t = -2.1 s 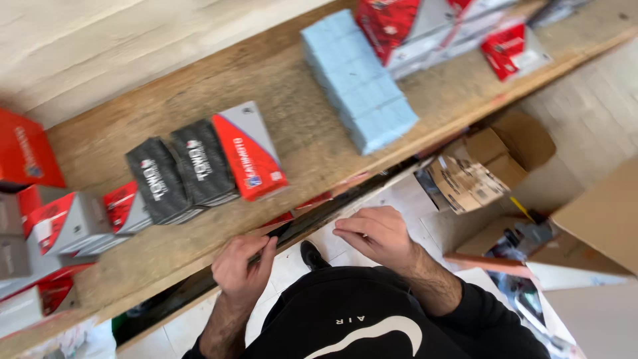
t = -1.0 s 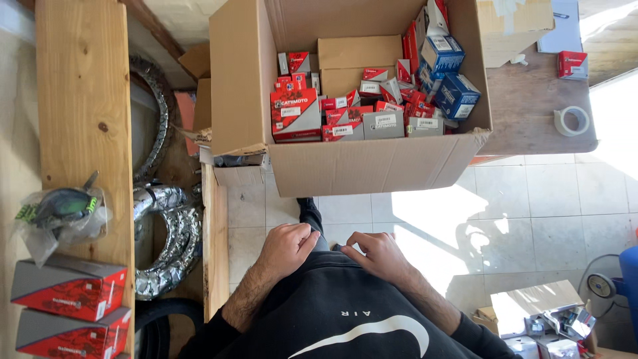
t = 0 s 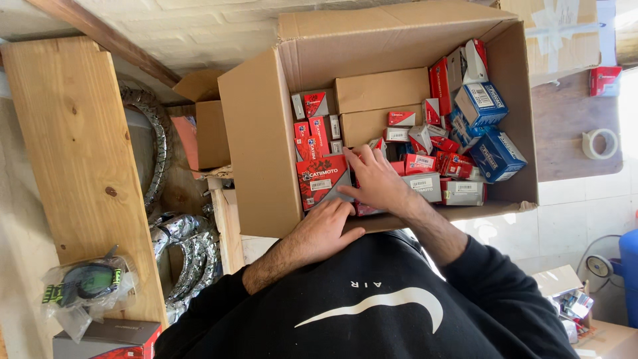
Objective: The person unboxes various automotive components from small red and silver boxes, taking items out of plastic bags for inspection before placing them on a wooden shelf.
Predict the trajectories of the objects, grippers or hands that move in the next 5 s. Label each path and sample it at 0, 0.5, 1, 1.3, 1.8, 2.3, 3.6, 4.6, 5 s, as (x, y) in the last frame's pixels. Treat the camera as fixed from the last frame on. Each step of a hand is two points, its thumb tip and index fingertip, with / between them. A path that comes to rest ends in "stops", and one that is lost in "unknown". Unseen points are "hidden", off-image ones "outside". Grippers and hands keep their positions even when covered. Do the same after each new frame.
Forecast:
red and silver Catimoto box: (323, 182) (328, 186) (357, 193) (371, 193) (419, 219) (487, 257) (464, 230) (480, 205) (465, 196)
left hand: (363, 229)/(351, 216) (360, 217)/(351, 205) (357, 213)/(326, 161) (342, 207)/(329, 157) (381, 221)/(379, 189) (455, 255)/(450, 245) (435, 234)/(427, 226) (438, 213)/(418, 175) (449, 206)/(435, 176)
right hand: (339, 190)/(345, 151) (336, 198)/(338, 168) (377, 157)/(357, 148) (409, 172)/(384, 148) (470, 204)/(435, 169) (539, 251)/(514, 213) (505, 219)/(487, 188) (508, 233)/(459, 176) (535, 202)/(456, 186)

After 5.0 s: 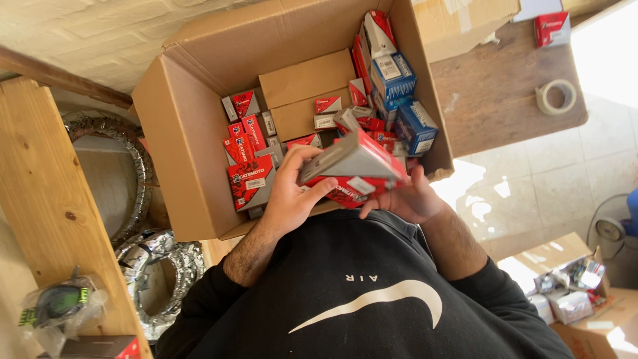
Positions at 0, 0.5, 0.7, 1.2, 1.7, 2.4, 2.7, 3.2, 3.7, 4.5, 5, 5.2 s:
red and silver Catimoto box: (353, 170) (431, 172) (465, 176) (504, 193) (486, 187) (513, 184) (529, 189) (532, 178) (529, 162) (565, 108) (578, 87) (563, 90)
round metal clutch part in plastic bag: hidden hidden hidden (484, 196) (481, 187) (479, 186) (491, 191) (491, 182) (506, 160) (603, 84) (546, 91) (530, 95)
left hand: (337, 182)/(324, 154) (403, 187)/(386, 140) (440, 191)/(425, 147) (470, 212)/(473, 172) (500, 199)/(506, 190) (540, 222)/(527, 179) (550, 222)/(524, 162) (539, 204)/(538, 156) (538, 178)/(517, 141) (579, 80)/(577, 85) (570, 78)/(556, 91) (526, 84)/(516, 81)
right hand: (426, 166)/(358, 162) (432, 198)/(467, 112) (482, 181)/(492, 118) (526, 172)/(512, 141) (512, 168)/(490, 144) (522, 168)/(508, 140) (537, 173)/(525, 142) (541, 167)/(528, 137) (546, 155)/(532, 126) (589, 82)/(571, 60) (598, 82)/(602, 46) (583, 80)/(596, 46)

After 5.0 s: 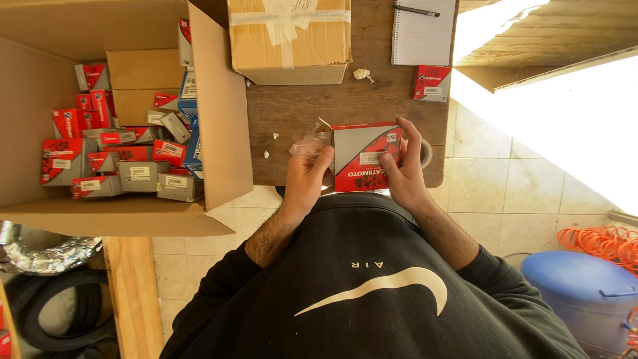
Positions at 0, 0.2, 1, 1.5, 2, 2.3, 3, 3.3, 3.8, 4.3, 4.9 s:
red and silver Catimoto box: (366, 158) (362, 154) hidden hidden hidden hidden hidden hidden hidden (344, 186) (344, 186)
round metal clutch part in plastic bag: (317, 155) (317, 153) (326, 164) (344, 169) (352, 159) (358, 156) (351, 172) (338, 170) (313, 178) (318, 191) (324, 187)
left hand: (336, 150)/(335, 156) (304, 142)/(314, 134) (284, 149)/(292, 146) (306, 175)/(306, 168) (305, 181)/(303, 168) (295, 159)/(301, 170) (306, 161)/(312, 163) (313, 175)/(276, 150) (290, 187)/(323, 153) (324, 214)/(319, 150) (323, 212)/(312, 154)
right hand: (382, 159)/(398, 122) (380, 151)/(398, 120) (366, 150)/(357, 133) (355, 161)/(362, 160) (372, 145)/(366, 150) (376, 143)/(373, 145) (399, 156)/(358, 129) (359, 184)/(357, 136) (331, 220)/(331, 154) (320, 230)/(321, 162) (328, 227)/(323, 170)

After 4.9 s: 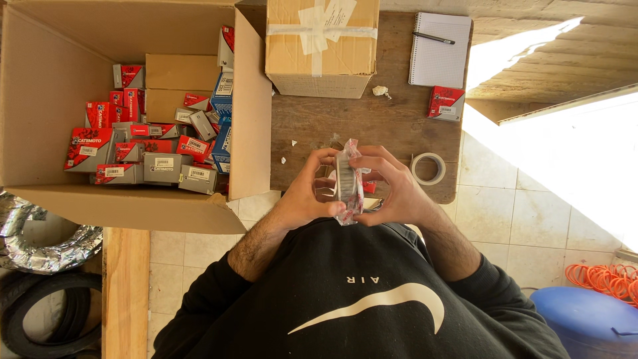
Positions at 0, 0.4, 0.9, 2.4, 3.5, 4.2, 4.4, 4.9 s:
round metal clutch part in plastic bag: (347, 182) (344, 178) (343, 178) (341, 181) (334, 173) (335, 178) (340, 178) (346, 162)
left hand: (344, 207)/(336, 153) (346, 205)/(336, 153) (342, 201)/(329, 158) (349, 204)/(340, 159) (315, 166)/(322, 155) (310, 154)/(337, 139) (322, 155)/(340, 147) (322, 137)/(357, 136)
right hand: (350, 221)/(349, 164) (347, 218)/(345, 162) (353, 225)/(352, 139) (351, 209)/(343, 157) (347, 174)/(361, 130) (347, 178)/(352, 174) (357, 167)/(379, 153) (329, 197)/(347, 133)

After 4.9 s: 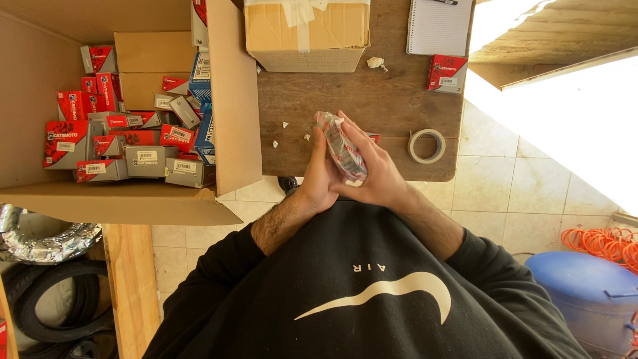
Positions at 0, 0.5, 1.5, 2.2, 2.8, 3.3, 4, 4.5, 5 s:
red and silver Catimoto box: (374, 139) (358, 150) (369, 188) (366, 190) (353, 190) (288, 215) (321, 240) (314, 312) outside
round metal clutch part in plastic bag: (342, 150) (407, 130) (393, 134) (372, 159) (353, 152) (307, 173) hidden hidden hidden
left hand: (315, 123)/(353, 119) (348, 158)/(335, 154) (350, 176)/(349, 173) (350, 177)/(333, 140) (340, 172)/(329, 154) (286, 189)/(287, 175) (302, 201)/(307, 193) (302, 271)/(305, 270) outside/(225, 345)
right hand: (325, 189)/(342, 121) (400, 132)/(407, 119) (401, 143)/(412, 114) (359, 159)/(369, 157) (379, 165)/(417, 119) (332, 174)/(325, 180) (337, 187)/(335, 177) (320, 258)/(322, 255) (247, 321)/(243, 317)

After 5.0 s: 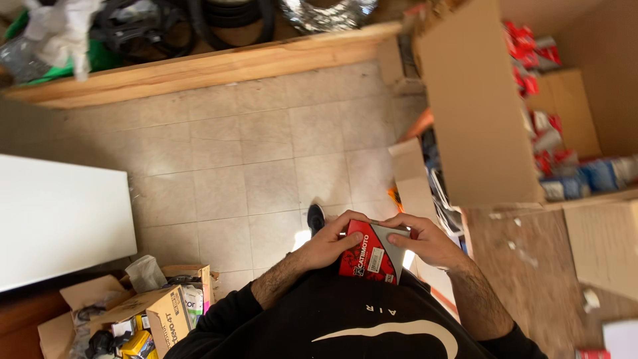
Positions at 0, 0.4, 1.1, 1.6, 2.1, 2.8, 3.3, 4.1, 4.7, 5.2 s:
red and silver Catimoto box: (373, 252) (315, 204) (254, 7) outside outside outside outside hidden hidden hidden
left hand: (365, 238)/(372, 223) (293, 198)/(283, 160) (214, 10)/outside outside outside outside outside (373, 46)/(369, 49) (502, 28)/(481, 19) (526, 14)/outside
right hand: (389, 238)/(384, 230) (334, 183)/(322, 167) (291, 23)/outside outside outside outside outside (390, 74)/(388, 84) (460, 94)/(460, 93) (503, 60)/(536, 67)

